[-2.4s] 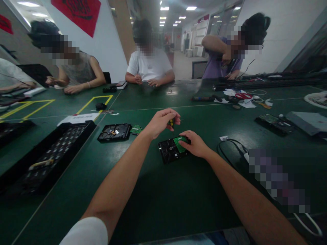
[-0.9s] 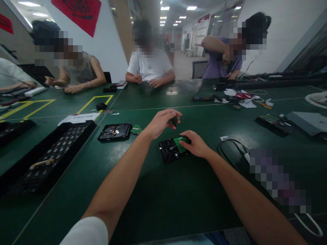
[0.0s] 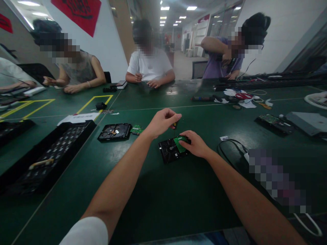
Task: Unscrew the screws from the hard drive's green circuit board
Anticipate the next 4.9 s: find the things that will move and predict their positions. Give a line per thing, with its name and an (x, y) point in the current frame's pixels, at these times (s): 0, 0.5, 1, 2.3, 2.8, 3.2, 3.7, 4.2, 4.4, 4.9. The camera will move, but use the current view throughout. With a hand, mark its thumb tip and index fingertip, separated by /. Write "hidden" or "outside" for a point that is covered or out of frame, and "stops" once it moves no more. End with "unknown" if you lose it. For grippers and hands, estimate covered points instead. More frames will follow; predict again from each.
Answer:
left hand: (182, 115)/(177, 118) (178, 113)/(181, 118) (180, 114)/(181, 117) (182, 115)/(182, 116) (183, 117)/(177, 119) (180, 113)/(182, 117) (180, 114)/(182, 114) (183, 118)/(176, 117) (183, 118)/(182, 117) (178, 115)/(182, 117)

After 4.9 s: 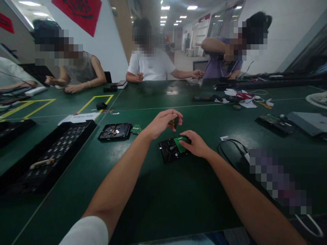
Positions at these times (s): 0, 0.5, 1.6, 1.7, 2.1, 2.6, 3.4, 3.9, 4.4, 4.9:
left hand: (178, 114)/(182, 117) (184, 119)/(179, 119) (182, 115)/(185, 118) (180, 113)/(184, 117) (184, 117)/(181, 121) (181, 115)/(181, 116) (181, 115)/(180, 117) (179, 112)/(180, 114) (182, 116)/(181, 116) (182, 116)/(180, 116)

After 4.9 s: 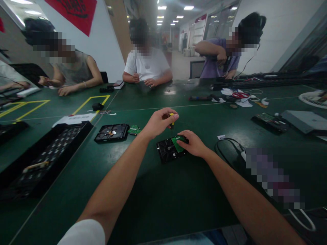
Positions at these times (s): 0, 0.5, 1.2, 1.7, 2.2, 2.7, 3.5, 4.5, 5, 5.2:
left hand: (179, 116)/(178, 116) (176, 110)/(180, 115) (177, 112)/(180, 114) (179, 115)/(177, 114) (179, 115)/(173, 117) (176, 112)/(178, 116) (180, 116)/(176, 118) (179, 115)/(173, 119) (175, 112)/(179, 119) (178, 115)/(174, 121)

